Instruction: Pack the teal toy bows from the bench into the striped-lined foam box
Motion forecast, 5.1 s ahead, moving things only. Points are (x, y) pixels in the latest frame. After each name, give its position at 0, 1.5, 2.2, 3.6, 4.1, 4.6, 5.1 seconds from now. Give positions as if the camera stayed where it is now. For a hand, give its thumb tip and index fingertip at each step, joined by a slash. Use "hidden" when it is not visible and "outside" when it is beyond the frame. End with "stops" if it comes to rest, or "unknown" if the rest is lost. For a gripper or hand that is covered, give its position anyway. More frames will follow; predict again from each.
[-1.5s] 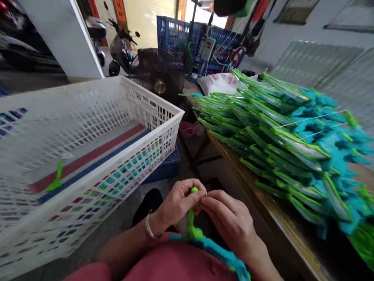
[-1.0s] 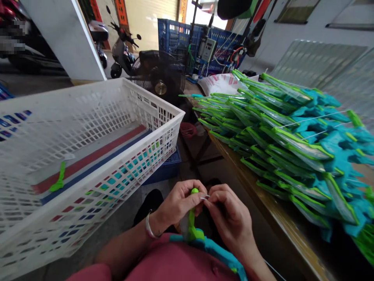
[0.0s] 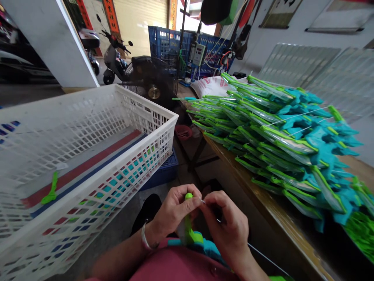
teal and green toy bow: (207, 247) (214, 252) (221, 249) (219, 244) (218, 246) (228, 253) outside
left hand: (200, 199)/(198, 205) (209, 208)/(203, 213) (205, 208)/(202, 214) (208, 208)/(201, 218) (206, 205)/(200, 214) (207, 207)/(201, 218) (226, 194)/(210, 197)
right hand: (204, 201)/(205, 206) (214, 209)/(213, 215) (213, 206)/(214, 212) (215, 214)/(212, 216) (222, 209)/(220, 213) (233, 210)/(231, 211) (220, 223)/(220, 215)

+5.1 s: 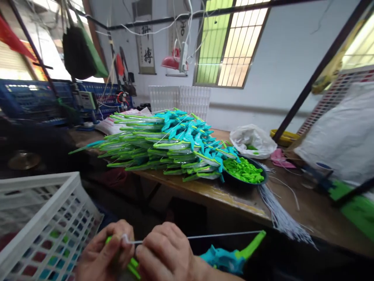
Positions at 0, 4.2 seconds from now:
left hand: (124, 235)/(120, 249) (102, 274)/(111, 266)
right hand: (134, 268)/(135, 258) (204, 196)/(203, 188)

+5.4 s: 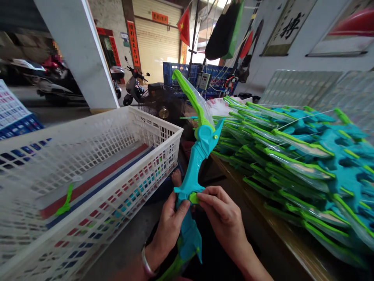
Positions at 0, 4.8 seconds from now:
teal and green toy bow: (188, 191) (190, 225)
small green plastic clip: (193, 198) (215, 233)
left hand: (189, 200)/(189, 193) (192, 202)/(193, 213)
right hand: (203, 200)/(196, 198) (224, 232)/(217, 233)

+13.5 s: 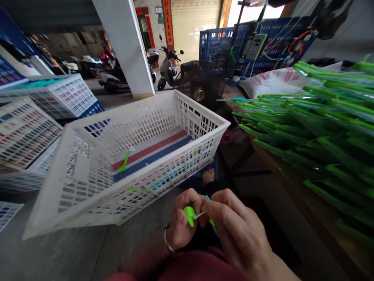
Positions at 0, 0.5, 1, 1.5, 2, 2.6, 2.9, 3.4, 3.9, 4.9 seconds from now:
teal and green toy bow: (207, 221) (204, 209) (206, 208) (223, 234) (218, 230) (229, 237) (233, 238) (231, 239) (230, 237) (220, 245)
white bowstring: (199, 215) (198, 214) (209, 202) (222, 189) (213, 188) (217, 191) (215, 192) (214, 195) (217, 196) (220, 213)
right hand: (213, 214)/(201, 216) (208, 215)/(198, 211) (214, 209)/(204, 194) (235, 185)/(229, 196) (222, 192)/(216, 194) (220, 189)/(221, 195) (218, 192)/(224, 196) (218, 196)/(219, 202) (219, 197)/(218, 198) (223, 202)/(221, 204)

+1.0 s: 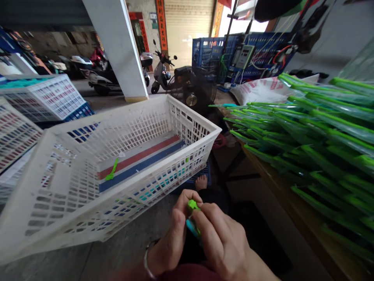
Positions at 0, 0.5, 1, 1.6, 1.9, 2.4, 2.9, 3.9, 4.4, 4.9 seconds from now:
teal and green toy bow: (194, 229) (211, 262) (206, 257) (218, 263) (222, 265) (220, 265) (220, 261) (209, 270) (218, 265) (215, 261)
white bowstring: (197, 224) (210, 209) (202, 205) (206, 207) (204, 209) (203, 211) (207, 212) (210, 231) (207, 227) (204, 226)
left hand: (175, 210)/(201, 206) (196, 208)/(204, 190) (198, 205)/(200, 215) (200, 205)/(201, 213) (203, 208)/(204, 214) (201, 209)/(202, 217) (203, 206)/(202, 215) (212, 220)/(206, 221) (206, 222)/(201, 229) (203, 221)/(199, 230)
right hand: (202, 230)/(192, 212) (224, 204)/(218, 218) (211, 211)/(204, 214) (209, 207)/(211, 213) (207, 210)/(214, 215) (207, 212)/(208, 220) (208, 213)/(207, 215) (213, 220)/(210, 222) (213, 224)/(206, 225) (207, 220)/(207, 231)

